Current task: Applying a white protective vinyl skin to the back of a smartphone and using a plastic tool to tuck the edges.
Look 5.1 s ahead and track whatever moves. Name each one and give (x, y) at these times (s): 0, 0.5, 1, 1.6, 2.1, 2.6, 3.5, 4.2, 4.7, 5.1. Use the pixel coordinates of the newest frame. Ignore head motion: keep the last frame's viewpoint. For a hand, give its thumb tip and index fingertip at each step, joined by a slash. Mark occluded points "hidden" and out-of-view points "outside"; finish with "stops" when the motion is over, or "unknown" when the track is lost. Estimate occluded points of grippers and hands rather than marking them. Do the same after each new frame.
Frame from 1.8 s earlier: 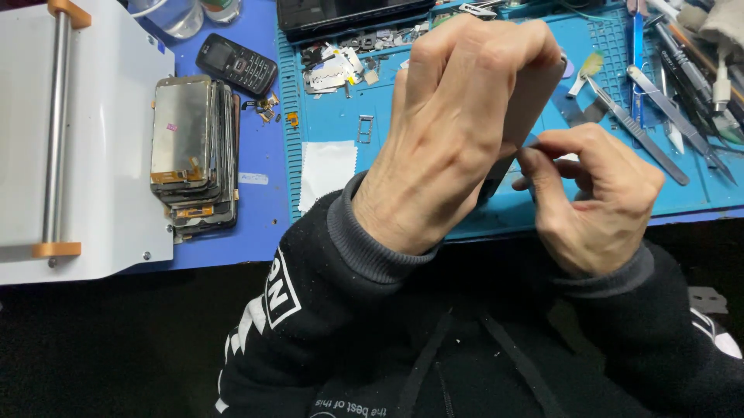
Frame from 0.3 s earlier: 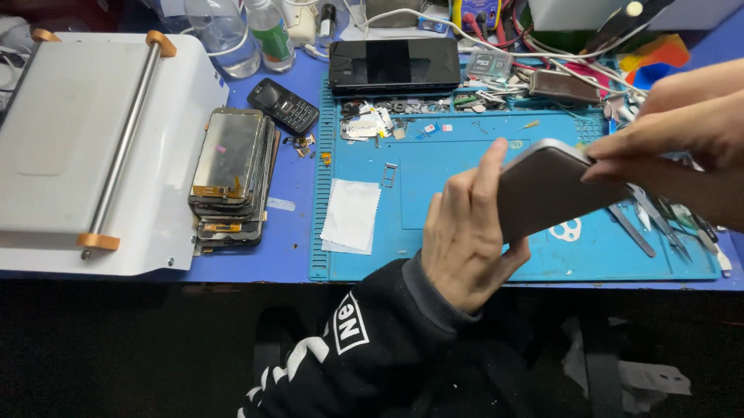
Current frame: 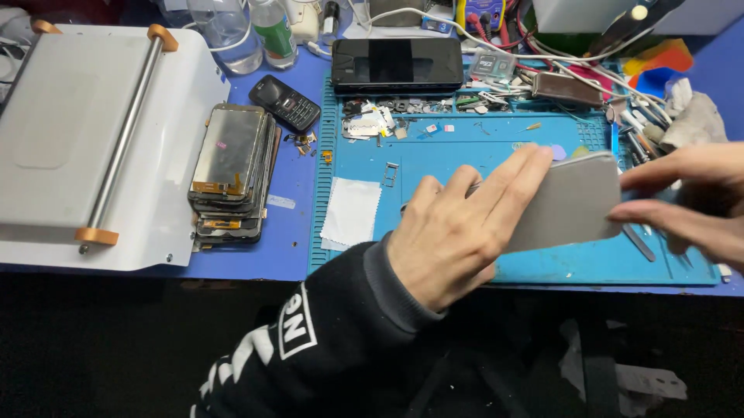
smartphone with white-covered back: (532, 207) (486, 248) (436, 202) (417, 202) (432, 206) (457, 219) (475, 239) (475, 257) (466, 251) (473, 256)
thin translucent plastic strip tool: (629, 195) hidden hidden (498, 267) (512, 272) (511, 270) (541, 228) (552, 233) (530, 221) (545, 227)
left hand: (474, 229)/(535, 137) (411, 270)/(473, 174) (380, 192)/(444, 146) (358, 201)/(425, 158) (359, 186)/(452, 163) (401, 174)/(486, 180) (432, 182)/(501, 211) (442, 184)/(492, 179) (422, 180)/(477, 168) (428, 177)/(489, 167)
right hand: (626, 213)/(615, 187) (565, 281)/(545, 249) (507, 257)/(497, 227) (507, 256)/(492, 275) (520, 261)/(513, 283) (512, 272)/(510, 279) (531, 226)/(527, 233) (524, 234)/(517, 240) (551, 203)/(537, 213) (539, 228)/(545, 202)

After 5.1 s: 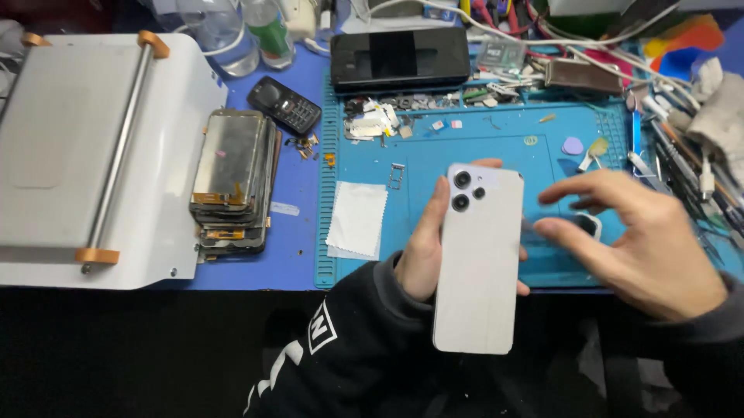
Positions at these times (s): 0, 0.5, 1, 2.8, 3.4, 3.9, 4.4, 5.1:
smartphone with white-covered back: (479, 258) (472, 262) (467, 256) (538, 306) (516, 318) (508, 262) (476, 245) (478, 251)
thin translucent plastic strip tool: (553, 226) (554, 226) (542, 223) hidden hidden hidden (532, 203) (547, 207)
left hand: (430, 178)/(493, 166) (432, 183)/(492, 174) (421, 176)/(480, 164) (367, 190)/(401, 179) (446, 189)/(491, 170) (453, 192)/(502, 172) (421, 174)/(476, 153) (421, 180)/(479, 165)
right hand: (546, 228)/(553, 200) (523, 229)/(531, 247) (590, 171)/(579, 165) outside (621, 17)/(624, 16) unknown

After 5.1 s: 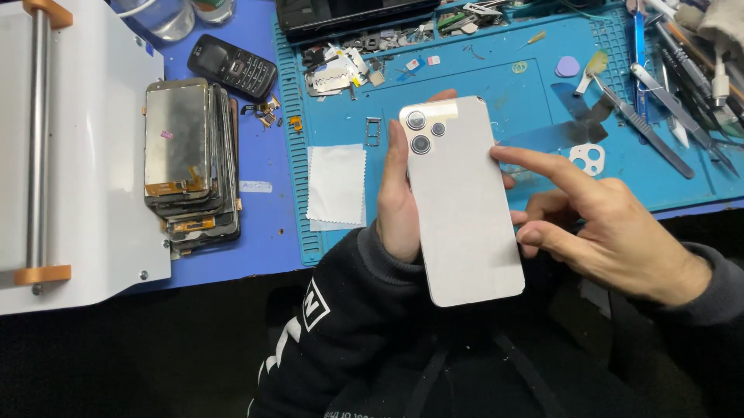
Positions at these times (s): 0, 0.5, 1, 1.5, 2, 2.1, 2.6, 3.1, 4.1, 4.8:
smartphone with white-covered back: (462, 201) (459, 202) (458, 205) (462, 203) (460, 207) (460, 207) (457, 206) (461, 208) (459, 224) (462, 215)
thin translucent plastic strip tool: (537, 140) (530, 147) (538, 149) (543, 146) (538, 153) (542, 154) (541, 152) (550, 155) (546, 174) (541, 146)
left hand: (387, 125)/(455, 99) (384, 125)/(452, 101) (384, 126)/(456, 103) (388, 124)/(459, 105) (386, 127)/(458, 103) (386, 129)/(458, 103) (382, 120)/(455, 95) (388, 118)/(463, 92) (394, 134)/(473, 123) (402, 134)/(475, 127)
right hand: (516, 236)/(499, 148) (537, 247)/(542, 147) (526, 237)/(523, 155) (518, 234)/(518, 159) (527, 234)/(538, 146) (565, 222)/(575, 153) (532, 293)/(536, 291) (484, 288)/(482, 279) (523, 181)/(528, 157) (524, 161)/(520, 167)

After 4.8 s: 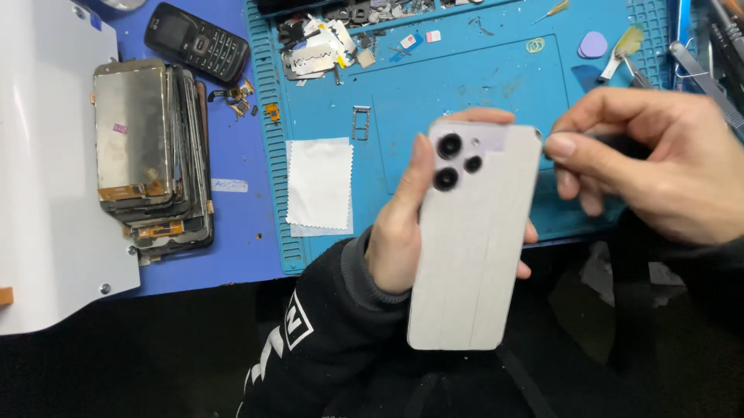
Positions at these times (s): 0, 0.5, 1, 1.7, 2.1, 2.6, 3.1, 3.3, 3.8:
smartphone with white-covered back: (474, 235) (455, 220) (407, 187) (402, 195) (403, 198) (422, 190) (471, 213) (474, 219) (476, 226)
thin translucent plastic strip tool: (575, 139) (579, 163) (554, 212) (547, 208) (537, 211) (552, 208) (568, 182) (567, 169) (569, 154)
left hand: (404, 134)/(497, 121) (358, 128)/(448, 102) (295, 190)/(347, 120) (287, 224)/(318, 141) (290, 228)/(320, 146) (315, 217)/(354, 135) (372, 148)/(451, 106) (386, 148)/(465, 120) (398, 150)/(473, 124)
right hand: (553, 157)/(546, 163) (588, 168)/(559, 180) (563, 216)/(566, 200) (529, 207)/(540, 192) (522, 208)/(533, 196) (525, 209)/(534, 197) (531, 193)/(530, 183) (529, 179)/(525, 173) (529, 159)/(531, 159)

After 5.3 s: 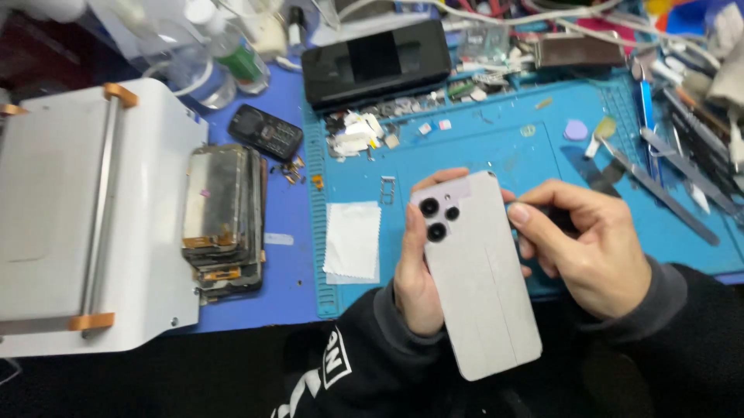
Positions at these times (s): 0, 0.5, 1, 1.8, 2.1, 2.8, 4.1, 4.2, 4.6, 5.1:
smartphone with white-covered back: (478, 274) (474, 278) (474, 280) (471, 270) (471, 277) (473, 271) (459, 272) (458, 267) (454, 271) (461, 270)
thin translucent plastic strip tool: (551, 214) (549, 210) (552, 210) (549, 206) (550, 208) (544, 196) (534, 192) stops
left hand: (403, 207)/(459, 181) (404, 202)/(463, 172) (411, 198)/(473, 171) (409, 196)/(469, 175) (418, 198)/(478, 182) (413, 197)/(473, 171) (406, 189)/(469, 173) (399, 189)/(461, 167) (401, 189)/(468, 172) (404, 193)/(468, 171)
right hand: (515, 215)/(507, 218) (517, 214)/(508, 217) (519, 214)/(513, 225) (514, 206)/(510, 216) (518, 211)/(518, 228) (511, 200)/(504, 213) (500, 198)/(490, 208) (496, 191)/(489, 202) (500, 193)/(489, 202) (499, 190)/(487, 194)

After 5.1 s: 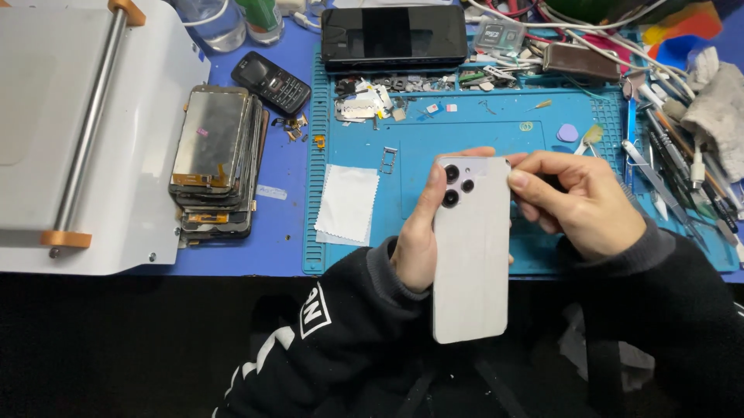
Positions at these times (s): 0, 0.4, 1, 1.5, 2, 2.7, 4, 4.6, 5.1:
thin translucent plastic strip tool: (544, 181) (545, 186) (543, 181) (532, 185) (555, 187) stops
left hand: (430, 165)/(491, 155) (430, 170)/(492, 160) (432, 169)/(495, 162) (416, 168)/(485, 165) (426, 167)/(491, 165) (430, 169)/(492, 172) (430, 172)/(498, 175) stops
right hand: (513, 180)/(499, 183) (514, 182)/(499, 185) (516, 179)/(507, 192) (527, 183)/(516, 198) (528, 186)/(519, 206) (528, 179)/(516, 198) (535, 175)/(521, 194) (539, 185)/(528, 203) (539, 181)/(526, 200)

